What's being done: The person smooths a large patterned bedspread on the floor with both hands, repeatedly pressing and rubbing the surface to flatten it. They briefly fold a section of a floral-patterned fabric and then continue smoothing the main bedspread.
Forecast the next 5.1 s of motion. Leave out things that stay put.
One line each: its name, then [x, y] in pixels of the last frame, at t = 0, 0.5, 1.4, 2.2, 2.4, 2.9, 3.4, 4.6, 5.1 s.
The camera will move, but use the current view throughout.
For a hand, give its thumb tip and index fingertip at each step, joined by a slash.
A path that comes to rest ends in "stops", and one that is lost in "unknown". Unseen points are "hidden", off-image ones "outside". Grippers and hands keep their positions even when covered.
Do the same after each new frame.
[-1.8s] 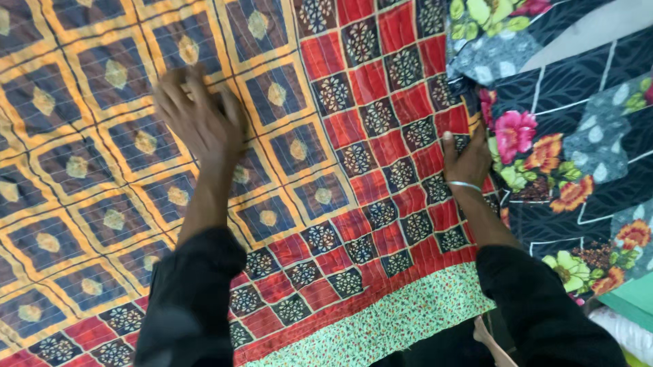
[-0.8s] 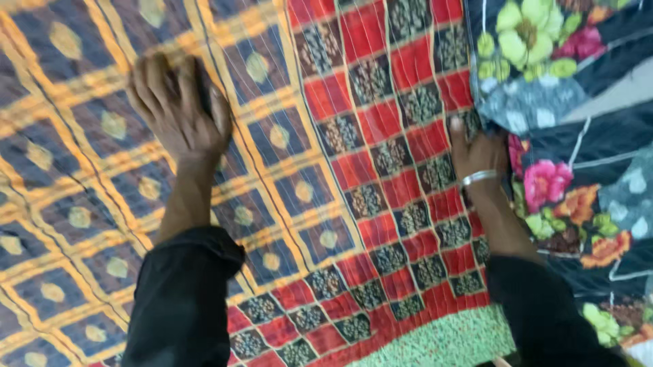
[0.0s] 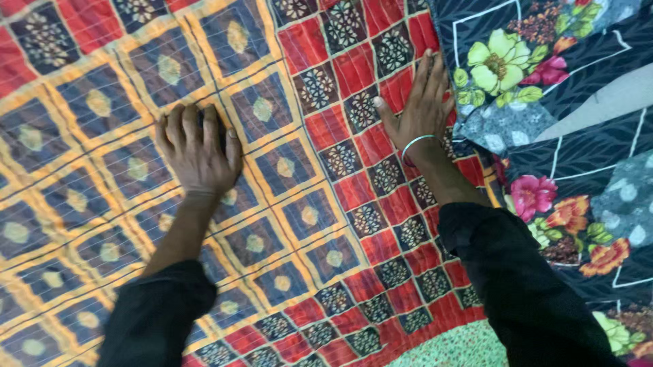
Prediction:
red and orange checkered bedspread: [245, 183] [241, 176] [157, 145] [72, 129] [77, 134] [60, 137] [41, 137] [50, 142] [41, 138]
left hand: [233, 128]/[211, 104] [180, 74]/[143, 46] [153, 73]/[108, 44] [133, 66]/[86, 38] [137, 71]/[92, 43] [136, 69]/[88, 43] [134, 71]/[86, 44] [136, 81]/[93, 53] [141, 81]/[99, 52]
right hand: [376, 101]/[431, 56] [386, 97]/[437, 48] outside outside outside outside outside outside outside

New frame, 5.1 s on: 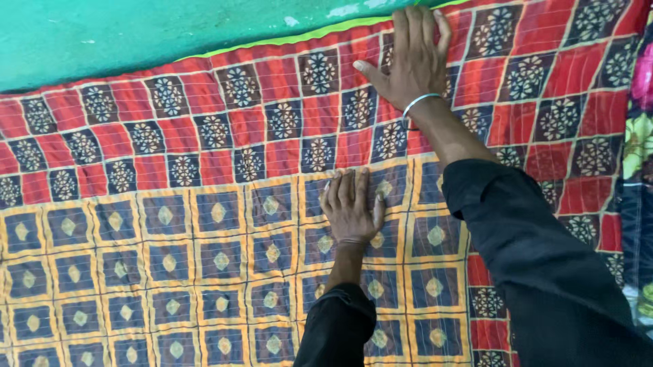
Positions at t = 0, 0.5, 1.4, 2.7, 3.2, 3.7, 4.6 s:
red and orange checkered bedspread: [301, 209] [294, 207] [309, 215] [384, 305] [384, 318] [374, 333] [365, 331]
left hand: [378, 194]/[364, 167] [378, 192]/[363, 167] [385, 199]/[361, 171] [388, 262]/[368, 237] [392, 272]/[372, 246] [386, 271]/[368, 245] [376, 268]/[354, 245]
right hand: [357, 62]/[400, 12] [357, 52]/[383, 9] [332, 115]/[352, 53] [479, 222]/[515, 191] [476, 220]/[511, 189] [508, 237]/[518, 230] [514, 333]/[558, 303]

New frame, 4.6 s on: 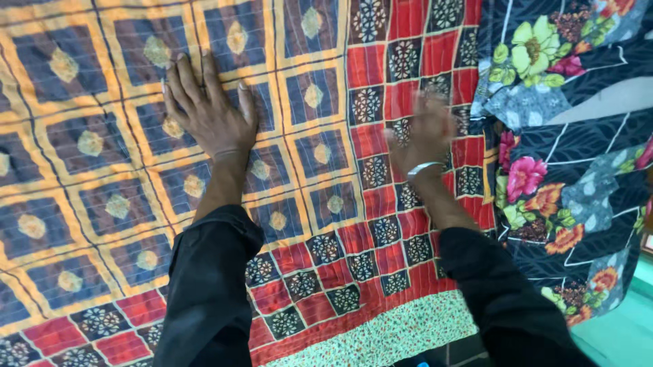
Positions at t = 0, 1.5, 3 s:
red and orange checkered bedspread: [240, 158] [319, 185] [324, 173]
left hand: [238, 83]/[203, 53] [451, 222]/[445, 194] [460, 298]/[449, 267]
right hand: [385, 127]/[423, 89] [456, 200]/[473, 173] [500, 279]/[524, 257]

